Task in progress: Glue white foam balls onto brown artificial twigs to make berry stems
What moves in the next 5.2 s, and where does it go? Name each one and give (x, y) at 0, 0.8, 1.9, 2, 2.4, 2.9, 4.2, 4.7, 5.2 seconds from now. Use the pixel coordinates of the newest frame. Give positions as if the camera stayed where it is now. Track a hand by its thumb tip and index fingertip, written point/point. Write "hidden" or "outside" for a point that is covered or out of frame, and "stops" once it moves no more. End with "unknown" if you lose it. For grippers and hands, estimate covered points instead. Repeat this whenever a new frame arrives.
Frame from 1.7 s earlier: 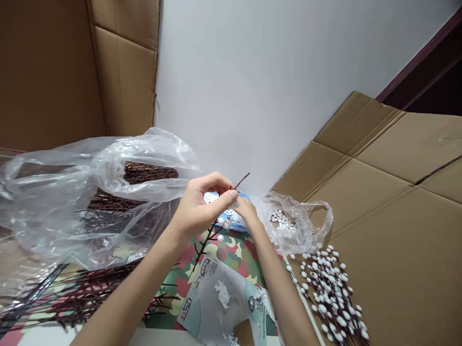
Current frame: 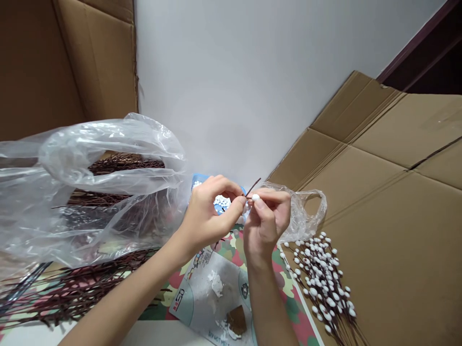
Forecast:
brown branched twig: (216, 245) (229, 215) (255, 225) (263, 247) (261, 308) (209, 258) (203, 257) (206, 258) (219, 263)
small white foam ball: (256, 198) (257, 204) (299, 198) (324, 198) (321, 225) hidden hidden (216, 220) (235, 216)
small brown cardboard scrap: (235, 320) (235, 320) (235, 320) (235, 320) (235, 320) (235, 320) (223, 271) (235, 277) (232, 291)
left hand: (241, 197)/(244, 204) (243, 200)/(247, 208) (218, 182)/(223, 194) (225, 203)/(225, 204) outside (195, 295)/(193, 307) (194, 283)/(196, 299) (197, 288)/(197, 302) (205, 298)/(205, 315)
right hand: (256, 199)/(258, 200) (257, 205)/(260, 210) (298, 200)/(309, 201) (318, 199)/(336, 201) (315, 213)/(316, 210) (249, 315)/(245, 309) (232, 275)/(232, 282) (243, 282)/(247, 286) (238, 296)/(241, 300)

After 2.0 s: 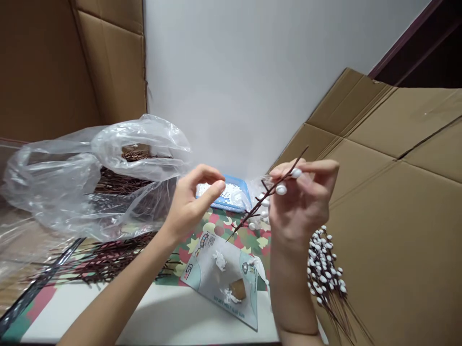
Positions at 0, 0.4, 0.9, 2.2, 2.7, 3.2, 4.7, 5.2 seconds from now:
brown branched twig: (253, 211) (251, 254) (213, 236) (208, 237) (210, 237) (222, 240) (224, 249) (226, 252)
small white foam ball: (296, 173) (294, 193) hidden hidden (219, 206) (235, 201) (238, 212) (241, 215)
small brown cardboard scrap: (238, 289) (238, 289) (238, 289) (224, 249) (234, 252) (230, 260) (236, 254) (239, 252)
left hand: (225, 182)/(225, 184) (223, 297)/(223, 330) (202, 262)/(201, 273) (201, 256)/(203, 268) (204, 259)/(204, 270) (211, 266)/(211, 279) (210, 273)/(213, 290) (210, 277)/(213, 294)
right hand: (292, 174)/(303, 174) (293, 186)/(294, 186) (249, 286)/(245, 282) (234, 253)/(234, 258) (243, 257)/(246, 259) (239, 266)/(241, 268) (251, 262)/(251, 268) (254, 259)/(254, 263)

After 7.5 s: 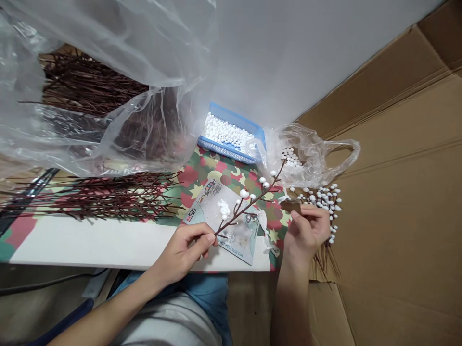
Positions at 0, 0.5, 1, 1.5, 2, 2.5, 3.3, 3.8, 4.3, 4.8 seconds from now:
brown branched twig: (241, 212) (246, 222) (244, 217) (234, 182) (237, 142) (376, 51) (454, 49) (403, 57) (390, 65) (394, 81)
small white foam ball: (274, 173) (282, 185) (277, 178) (262, 112) (269, 50) hidden hidden hidden hidden hidden
small brown cardboard scrap: (290, 206) (308, 204) (288, 205) (242, 236) stops
large white foam berry: hidden hidden hidden hidden hidden hidden (356, 125) (366, 120) (355, 119) (363, 126)
left hand: (215, 234)/(215, 250) (219, 242)/(217, 260) (218, 239)/(215, 255) (220, 213)/(225, 218) (223, 182)/(222, 183) (326, 134)/(306, 150) (358, 127)/(343, 148) (334, 108)/(329, 128) (326, 115)/(319, 134) (337, 125)/(319, 145)
right hand: (296, 210)/(302, 214) (306, 207)/(312, 216) (292, 211)/(296, 214) (265, 198)/(265, 200) (281, 152)/(285, 150) unknown

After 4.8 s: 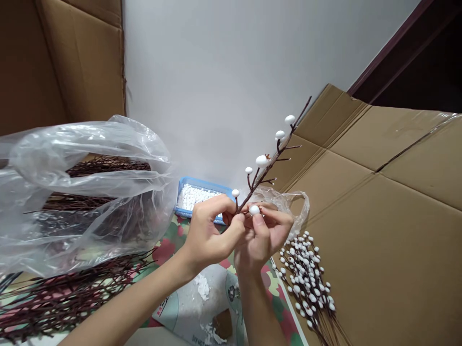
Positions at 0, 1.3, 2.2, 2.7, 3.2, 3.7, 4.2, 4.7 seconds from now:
brown branched twig: (252, 192) (251, 194) (237, 211) (212, 197) (220, 192) (236, 201) stops
small white foam ball: (290, 119) (255, 134) (243, 151) (238, 116) (249, 109) (265, 124) (272, 132) (277, 136)
large white foam berry: (254, 210) (262, 214) (251, 220) (219, 218) (218, 228) (234, 239) (231, 234) (234, 232)
small white foam ball: hidden hidden hidden hidden hidden (252, 212) (245, 211) (242, 211)
left hand: (238, 212)/(229, 227) (253, 220)/(243, 231) (241, 204)/(239, 212) (214, 193)/(216, 199) (220, 200)/(216, 207) (234, 210)/(230, 218) (233, 209)/(233, 215) (232, 208)/(233, 215)
right hand: (253, 212)/(261, 213) (263, 215)/(271, 217) (251, 225)/(259, 222) (210, 197)/(212, 199) unknown

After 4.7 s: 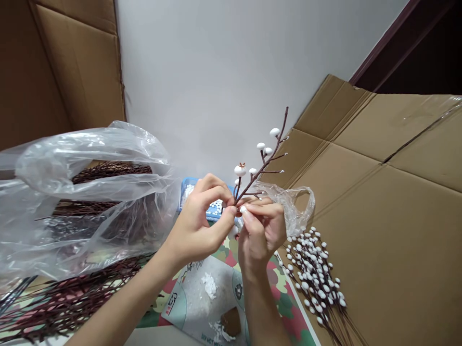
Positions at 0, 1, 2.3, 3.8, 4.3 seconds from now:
brown branched twig: (238, 199) (225, 198) (205, 193) (219, 200) (222, 199)
small white foam ball: (274, 132) (226, 124) (194, 129) (222, 145) (228, 146)
large white foam berry: (235, 231) (233, 237) (215, 219) (225, 232) (225, 233)
small white foam ball: (243, 210) (231, 208) hidden hidden hidden
left hand: (233, 207)/(234, 214) (224, 195)/(227, 194) (212, 182)/(204, 188) (230, 194)/(220, 207) (228, 199)/(217, 209)
right hand: (245, 210)/(247, 212) (236, 208)/(237, 208) unknown

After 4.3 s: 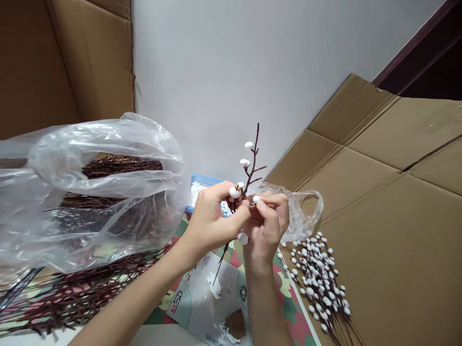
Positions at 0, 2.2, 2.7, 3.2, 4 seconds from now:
brown branched twig: (240, 202) (222, 200) (215, 197) (215, 198) (227, 210)
small white foam ball: (249, 145) (215, 124) (204, 124) (206, 129) (222, 143)
large white foam berry: (243, 238) (235, 230) (229, 221) (228, 217) (237, 230)
small white foam ball: hidden (229, 203) (224, 195) (223, 195) (238, 206)
small white foam ball: (256, 199) (238, 180) (228, 172) (227, 171) (238, 180)
left hand: (245, 202)/(234, 212) (231, 183)/(215, 195) (224, 177)/(211, 188) (225, 178)/(212, 189) (237, 185)/(226, 194)

